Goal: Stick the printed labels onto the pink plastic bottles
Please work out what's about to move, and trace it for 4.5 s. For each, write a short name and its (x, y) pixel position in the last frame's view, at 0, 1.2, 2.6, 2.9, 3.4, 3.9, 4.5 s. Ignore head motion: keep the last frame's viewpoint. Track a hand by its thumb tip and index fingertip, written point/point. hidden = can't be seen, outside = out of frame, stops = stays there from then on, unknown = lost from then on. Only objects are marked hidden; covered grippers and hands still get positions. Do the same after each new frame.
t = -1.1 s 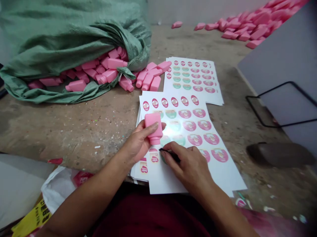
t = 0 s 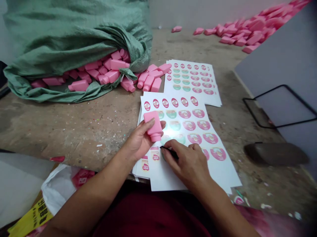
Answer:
pink plastic bottle: (153, 125) (168, 145) (167, 155) (172, 158) (177, 165) (172, 162) (175, 162)
black pen-shaped tool: (170, 152) (194, 142) (196, 162) (201, 157) (207, 162) (255, 157) (212, 159)
pink printed label: (156, 155) (173, 145) (170, 152) (178, 161) (182, 164) (227, 164) (186, 165)
left hand: (156, 120)/(158, 117) (159, 125)/(168, 124) (183, 157)/(168, 136) (181, 156)/(167, 133) (181, 152)/(172, 139) (173, 150)/(170, 139) (172, 146)/(168, 136)
right hand: (165, 148)/(165, 150) (180, 136)/(182, 144) (180, 155)/(176, 147) (183, 156)/(185, 157) (189, 155)/(190, 160) (222, 159)/(216, 158) (190, 155)/(202, 151)

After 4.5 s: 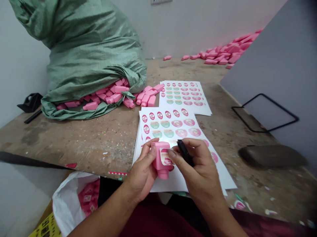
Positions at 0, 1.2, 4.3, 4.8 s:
black pen-shaped tool: (185, 152) (174, 154) hidden (156, 94)
white sticker sheet: (176, 143) (176, 143) hidden (184, 98)
left hand: (157, 144)/(158, 140) (167, 156)/(155, 140) (131, 124)/(133, 120) (134, 105)/(137, 102)
right hand: (170, 150)/(178, 147) (167, 150)/(166, 146) unknown

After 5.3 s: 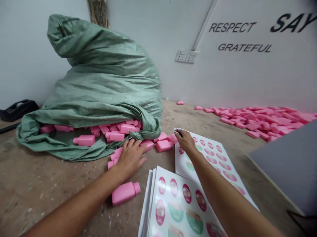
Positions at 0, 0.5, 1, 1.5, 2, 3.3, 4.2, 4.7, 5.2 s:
black pen-shaped tool: (179, 133) (147, 144) (120, 140) hidden hidden hidden hidden hidden (150, 224)
green woven sack: (103, 86) (103, 86) (100, 93) (113, 98) (110, 103) (108, 92) (108, 98) (109, 101) (109, 101)
heap of pink plastic bottles: (141, 155) (126, 166) (120, 175) (120, 175) (120, 175) (120, 175) (120, 175) (109, 192) (96, 210)
left hand: (146, 160)/(148, 147) (119, 173)/(127, 163) (70, 150)/(73, 144) (62, 144)/(62, 137) (52, 152)/(51, 146) (41, 129)/(32, 118) unknown
right hand: (169, 133)/(171, 130) (138, 144)/(140, 140) (120, 142)/(118, 138) (123, 142)/(126, 139) (125, 143)/(119, 141) (111, 107)/(115, 102) unknown

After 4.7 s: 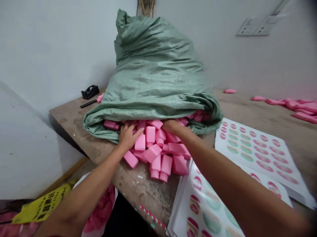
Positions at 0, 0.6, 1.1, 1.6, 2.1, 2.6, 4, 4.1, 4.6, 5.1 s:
pink plastic bottle: hidden (147, 191) outside outside outside outside outside outside outside outside
black pen-shaped tool: hidden (207, 161) outside outside outside outside outside outside outside outside
left hand: (141, 130)/(139, 125) (148, 203)/(154, 184) outside/(183, 224) outside outside/(238, 232) outside/(252, 236) outside/(248, 230) outside/(248, 230) outside outside
right hand: (155, 116)/(156, 112) (196, 156)/(187, 147) outside outside outside outside outside outside outside outside

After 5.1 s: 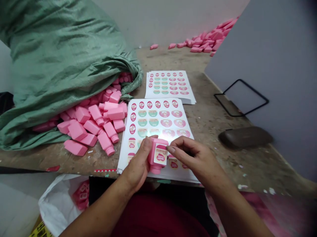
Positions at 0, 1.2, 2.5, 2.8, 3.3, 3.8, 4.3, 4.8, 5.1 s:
pink plastic bottle: (105, 142) (105, 142) (104, 141) (101, 142) (144, 140) (141, 141) (138, 141) (138, 142) (139, 145)
black pen-shaped tool: (182, 150) (181, 149) (172, 157) (170, 159) (168, 158) (166, 157) (170, 158) (162, 157) (178, 149)
pink printed label: (151, 161) (151, 161) (151, 161) (151, 161) (151, 161) (151, 161) (151, 161) (151, 160) (158, 156)
left hand: (148, 135)/(158, 137) (166, 153)/(161, 141) (113, 141)/(103, 128) (104, 145)/(94, 129) (145, 139)/(143, 132) (139, 137)/(141, 134) (137, 135)/(140, 131) (137, 135)/(141, 132) (141, 136)/(140, 132)

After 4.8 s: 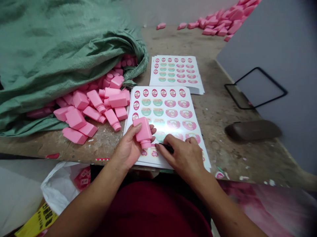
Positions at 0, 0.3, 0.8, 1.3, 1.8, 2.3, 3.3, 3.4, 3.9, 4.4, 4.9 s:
pink plastic bottle: (143, 132) (144, 135) (156, 146) (151, 154) hidden hidden hidden hidden hidden hidden hidden
pink plastic bottle: (112, 119) (112, 119) (112, 119) (112, 119) (112, 119) (110, 120) (140, 126) (139, 126) (136, 127) (136, 128) (139, 132)
black pen-shaped tool: (166, 147) (187, 140) (183, 140) (185, 139) (171, 145) (166, 149) (162, 146) (163, 145) (166, 146) (161, 146) (176, 138)
pink printed label: (155, 151) (165, 147) (158, 145) (152, 148) hidden hidden hidden hidden hidden hidden hidden
pink printed label: (144, 152) (144, 152) (144, 152) (144, 152) (144, 152) (144, 152) (144, 152) (144, 152) (144, 152) (145, 148) (152, 143)
left hand: (142, 124)/(145, 122) (146, 126)/(145, 121) (144, 123)/(155, 125) (160, 149)/(150, 135) (87, 149)/(86, 134) (112, 126)/(110, 108) (137, 120)/(138, 117) (137, 120)/(138, 117) (134, 119)/(138, 117) (135, 120)/(138, 118) (140, 122)/(138, 119)
right hand: (159, 144)/(166, 149) (171, 138)/(181, 147) (164, 136)/(174, 144) (169, 133)/(176, 139) (156, 141)/(162, 144) (158, 146)/(157, 146) (155, 142)/(157, 145) (155, 142)/(157, 145) (156, 142)/(159, 145) (153, 142)/(157, 145) (160, 134)/(171, 143)

